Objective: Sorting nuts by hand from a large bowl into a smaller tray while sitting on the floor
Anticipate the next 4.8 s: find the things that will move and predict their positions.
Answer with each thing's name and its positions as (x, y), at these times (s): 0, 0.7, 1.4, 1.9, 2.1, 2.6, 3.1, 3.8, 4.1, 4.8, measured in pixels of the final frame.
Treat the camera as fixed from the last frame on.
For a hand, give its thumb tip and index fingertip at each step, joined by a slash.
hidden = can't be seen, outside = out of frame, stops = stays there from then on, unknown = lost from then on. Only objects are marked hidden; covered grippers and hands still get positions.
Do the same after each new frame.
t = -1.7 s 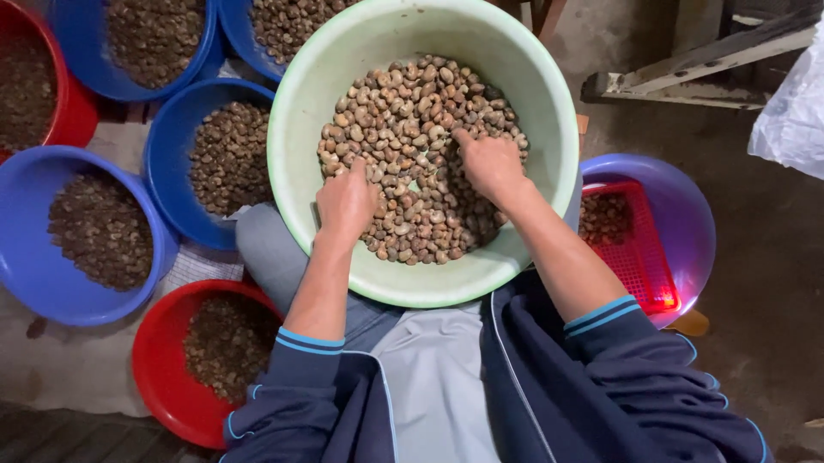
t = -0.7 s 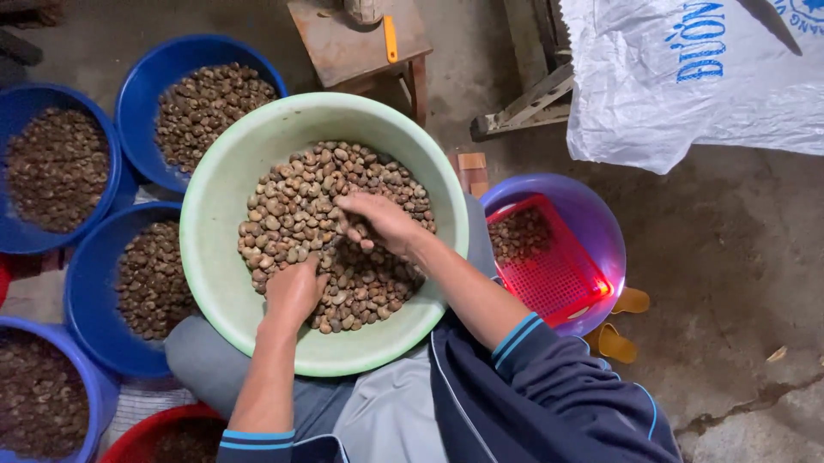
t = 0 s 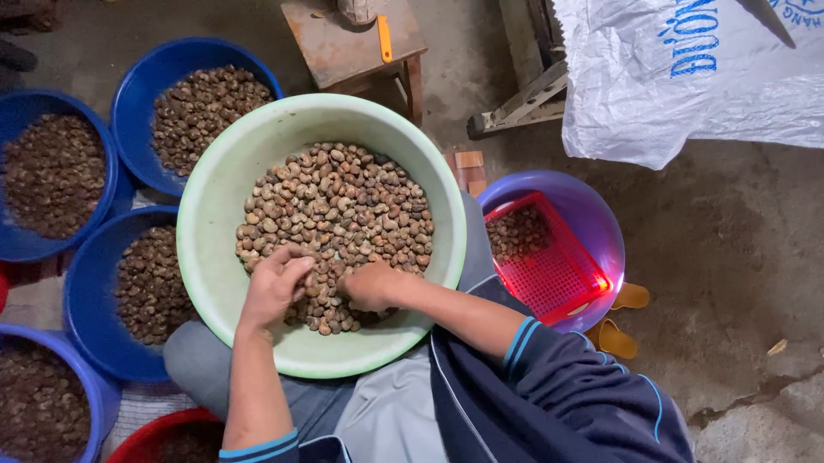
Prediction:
handful of cashew nuts: (329, 264) (308, 283) (371, 232) (537, 224) (550, 249) hidden hidden hidden hidden hidden
handful of cashew nuts: hidden hidden hidden hidden hidden hidden hidden (346, 252) (349, 258) (360, 241)
left hand: (308, 259)/(311, 257) (280, 244)/(295, 250) (309, 274)/(312, 267) (316, 295)/(316, 298) (322, 293)/(321, 292) (292, 263)/(294, 273) (315, 293)/(304, 309) (314, 278)/(317, 288) (272, 252)/(281, 265) (289, 273)/(284, 281)
right hand: (351, 309)/(363, 297) (310, 272)/(327, 293) (368, 198)/(357, 220) (554, 198)/(534, 203) (563, 229)/(545, 230) (510, 201)/(519, 177) (350, 283)/(336, 277) (340, 253)/(337, 244) (329, 249)/(335, 253) (324, 296)/(328, 283)

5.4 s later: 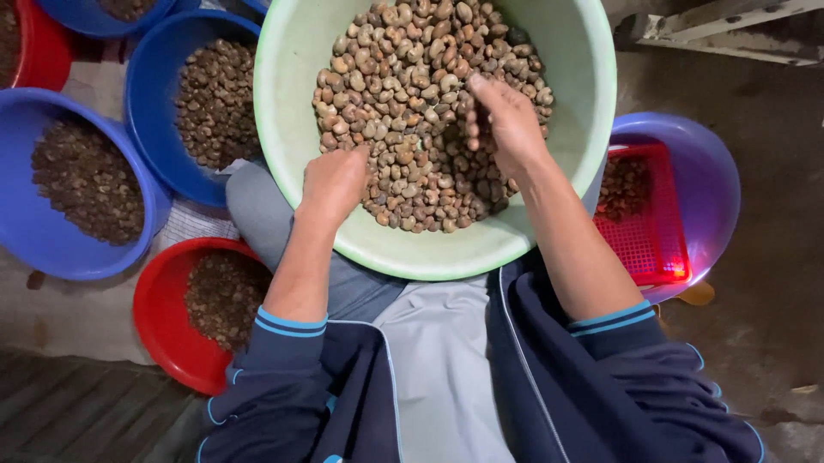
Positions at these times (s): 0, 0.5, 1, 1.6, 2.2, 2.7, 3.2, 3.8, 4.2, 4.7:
handful of cashew nuts: (482, 125) hidden hidden hidden hidden (482, 126) (496, 133) hidden hidden hidden
left hand: (362, 171)/(355, 166) (387, 151)/(384, 150) (347, 104)/(355, 99) (378, 176)/(366, 188) (393, 185)/(382, 179) (388, 158)/(400, 157) (416, 203)/(410, 193) (411, 199)/(403, 195) (415, 191)/(405, 189) (397, 154)/(406, 151)
right hand: (475, 78)/(474, 104) (438, 129)/(440, 127) (425, 146)/(436, 136) (435, 146)/(446, 141) (438, 149)/(454, 142) (465, 92)/(468, 102) (487, 81)/(479, 108) (443, 189)/(452, 171) (449, 182)/(452, 170) (437, 187)/(447, 176)

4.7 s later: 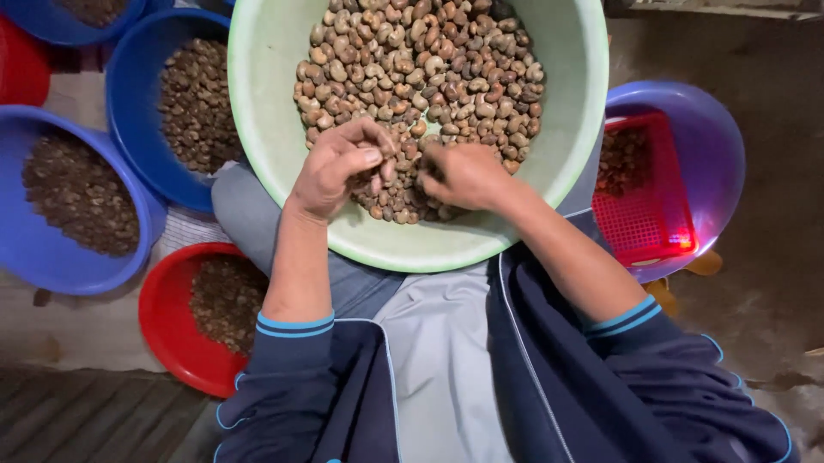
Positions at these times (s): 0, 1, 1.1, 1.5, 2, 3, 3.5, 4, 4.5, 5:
handful of cashew nuts: hidden (463, 142) (461, 149) hidden hidden (453, 134) (540, 125) (633, 187) hidden hidden
left hand: (379, 151)/(388, 147) (406, 178)/(411, 172) (410, 176)/(411, 176) (395, 148)/(398, 145) (358, 140)/(370, 134) (462, 129)/(466, 100) (446, 187)/(450, 172) (450, 194)/(454, 179) (434, 180)/(452, 157) (435, 208)/(444, 183)
right hand: (426, 180)/(437, 168) (461, 117)/(444, 113) (452, 121)/(441, 134) (415, 178)/(426, 176) (421, 190)/(422, 182) (471, 82)/(438, 91) (555, 63)/(532, 93) (666, 166)/(641, 168) (650, 167)/(659, 167) (491, 188)/(487, 177)

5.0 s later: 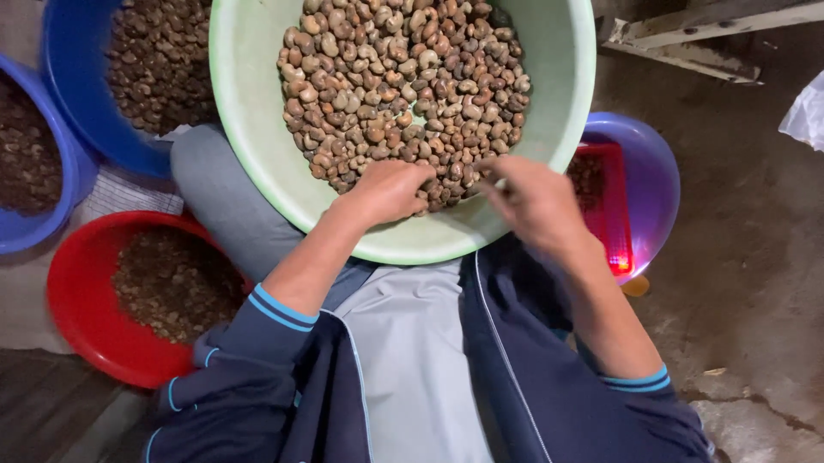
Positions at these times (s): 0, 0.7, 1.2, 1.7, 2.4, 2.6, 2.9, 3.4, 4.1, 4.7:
left hand: (419, 202)/(430, 178) (424, 146)/(432, 150) (417, 183)/(409, 174) (424, 175)/(416, 168) (427, 198)/(414, 198) (425, 197)/(415, 192) (411, 196)/(408, 186) (420, 187)/(422, 172) (418, 205)/(402, 207) (425, 157)/(430, 167)
right hand: (484, 186)/(482, 174) (448, 197)/(444, 183) (454, 187)/(458, 180) (448, 185)/(453, 179) (457, 166)/(468, 164) (454, 182)/(461, 176) (440, 180)/(442, 183) (440, 182)/(441, 181) (450, 145)/(453, 179) (460, 173)/(466, 171)

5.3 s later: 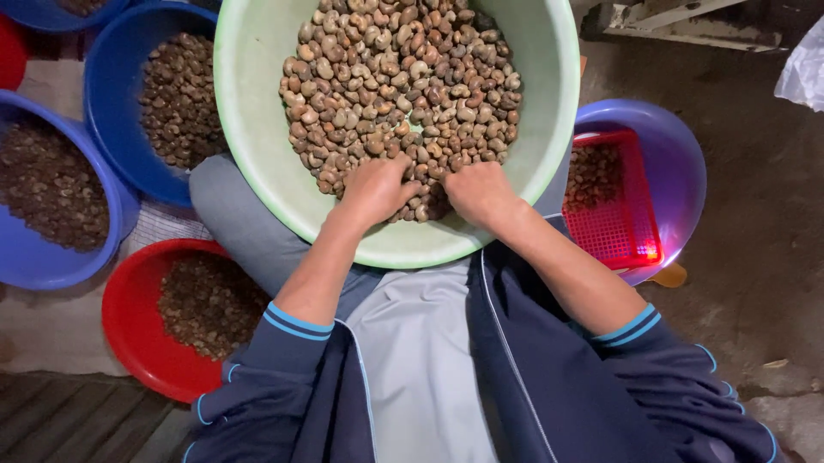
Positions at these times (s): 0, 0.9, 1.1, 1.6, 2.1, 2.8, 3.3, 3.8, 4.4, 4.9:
handful of cashew nuts: hidden hidden hidden hidden (524, 106) hidden hidden hidden hidden (481, 83)
left hand: (416, 186)/(400, 179) (437, 184)/(423, 177) (419, 154)/(422, 153) (396, 118)/(410, 138) (428, 141)/(436, 141) (450, 149)/(445, 130) (448, 151)/(442, 143) (447, 152)/(444, 151) (453, 157)/(449, 153) (451, 164)/(445, 159)
right hand: (457, 188)/(462, 192) (452, 147)/(459, 145) (482, 116)/(485, 124) (513, 108)/(512, 102) (510, 83)/(511, 81) (503, 90)/(510, 85) (497, 91)/(502, 87) (483, 79)/(485, 102) (482, 60)/(483, 56) (479, 45)/(468, 50)

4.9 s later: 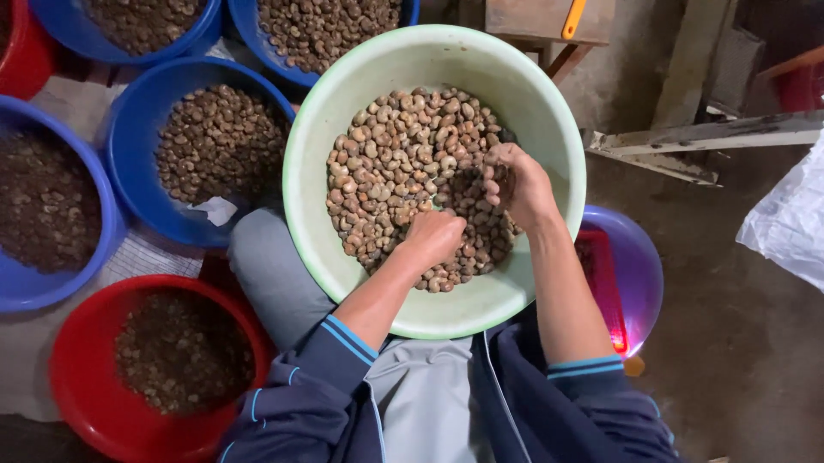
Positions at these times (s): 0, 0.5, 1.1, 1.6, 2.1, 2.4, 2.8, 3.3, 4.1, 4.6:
handful of cashew nuts: (501, 183) (512, 185) (487, 187) (468, 188) (458, 203) (501, 204) (615, 259) (582, 300) hidden hidden
left hand: (457, 239)/(451, 234) (451, 238)/(444, 231) (438, 199)/(436, 202) (430, 183)/(432, 186) (466, 192)/(471, 184) (443, 186)/(447, 174) (478, 259)/(476, 232) (457, 214)/(461, 207) (459, 260)/(458, 247) (448, 203)/(450, 186)
right hand: (504, 155)/(493, 155) (534, 148)/(518, 172) (465, 174)/(468, 170) (466, 177)/(462, 176) (457, 163)/(440, 180) (519, 165)/(496, 177) (649, 240)/(623, 242) (603, 291)/(594, 293) (542, 223)/(543, 208) (479, 225)/(489, 222)

